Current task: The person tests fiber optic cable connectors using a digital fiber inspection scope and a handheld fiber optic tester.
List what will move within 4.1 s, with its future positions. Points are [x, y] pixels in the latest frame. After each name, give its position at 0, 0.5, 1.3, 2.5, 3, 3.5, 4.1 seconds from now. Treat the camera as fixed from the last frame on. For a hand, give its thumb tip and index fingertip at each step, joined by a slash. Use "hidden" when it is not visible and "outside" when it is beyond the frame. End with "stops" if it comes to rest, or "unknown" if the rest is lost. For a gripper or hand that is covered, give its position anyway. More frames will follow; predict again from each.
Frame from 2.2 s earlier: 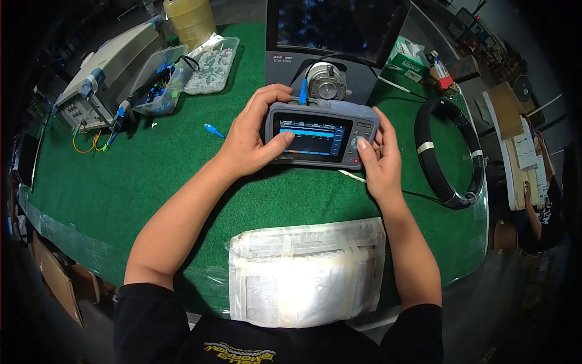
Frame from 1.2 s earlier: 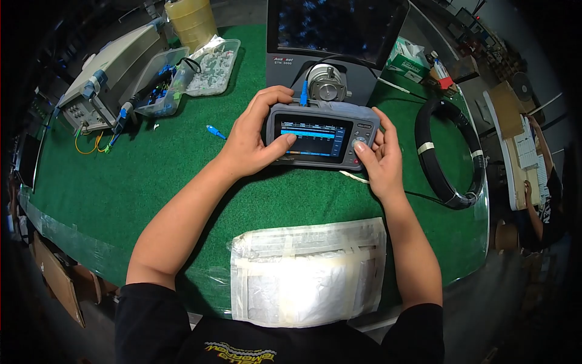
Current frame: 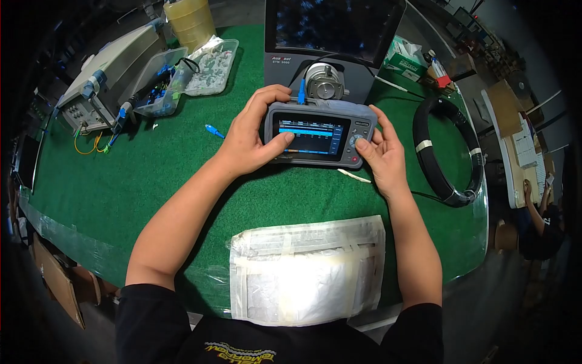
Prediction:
right hand: [357, 139]/[369, 108] [359, 141]/[369, 108] [358, 142]/[368, 108] [352, 146]/[373, 108] [344, 154]/[342, 136] [344, 152]/[339, 135] [330, 163]/[324, 140]

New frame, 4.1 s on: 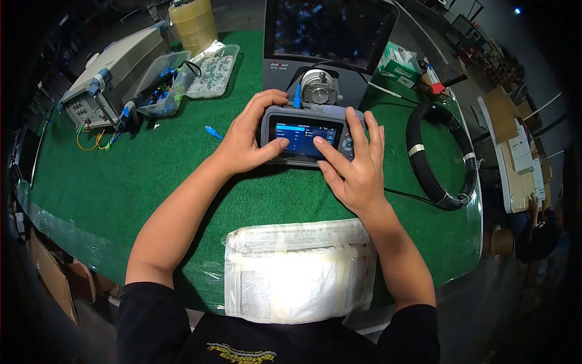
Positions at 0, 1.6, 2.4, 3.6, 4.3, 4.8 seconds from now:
right hand: [323, 165]/[317, 143] [323, 164]/[318, 143] [339, 155]/[334, 138] [362, 133]/[368, 113] [341, 92]/[338, 96] [343, 94]/[340, 98]

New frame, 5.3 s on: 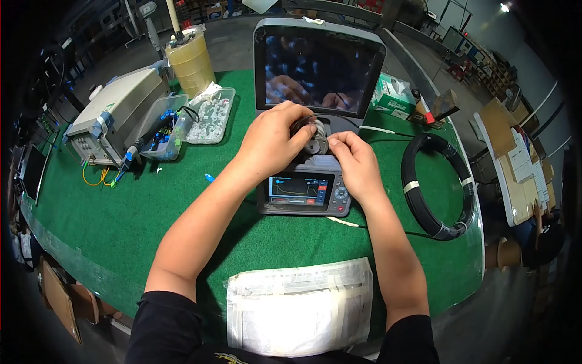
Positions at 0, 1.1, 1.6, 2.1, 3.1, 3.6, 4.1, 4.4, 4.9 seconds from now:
left hand: [312, 128]/[307, 117] [312, 125]/[298, 122] [313, 126]/[298, 121] [312, 126]/[298, 122] [314, 125]/[296, 123] [313, 124]/[294, 120] [313, 126]/[295, 122] [314, 127]/[296, 122] [313, 125]/[299, 118]
right hand: [333, 140]/[330, 143] [330, 138]/[324, 132] stops

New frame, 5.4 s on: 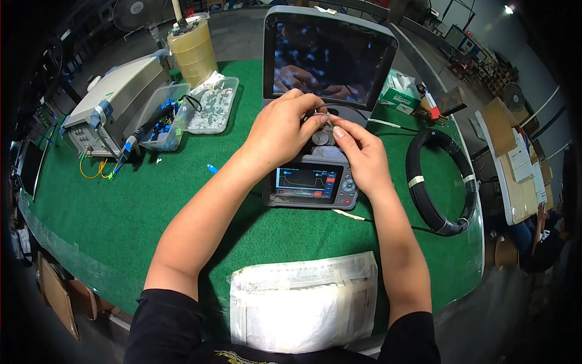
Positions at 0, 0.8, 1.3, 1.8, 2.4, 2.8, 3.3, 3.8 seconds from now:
right hand: [334, 132]/[331, 121] [342, 134]/[340, 136] [343, 134]/[340, 137] [342, 134]/[340, 136] [342, 134]/[340, 136] [342, 134]/[340, 137] [340, 132]/[337, 131] [343, 133]/[338, 127]

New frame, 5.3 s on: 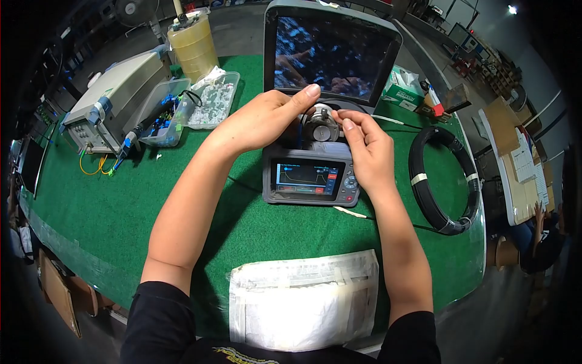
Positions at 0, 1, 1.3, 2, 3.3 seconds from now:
left hand: [315, 90]/[303, 120] [316, 100]/[305, 116] [279, 112]/[290, 109] [282, 194]/[258, 134] [281, 172]/[272, 137]
right hand: [346, 122]/[340, 114] [346, 122]/[341, 116] [355, 139]/[354, 124] [349, 183]/[369, 149] [345, 181]/[367, 147]

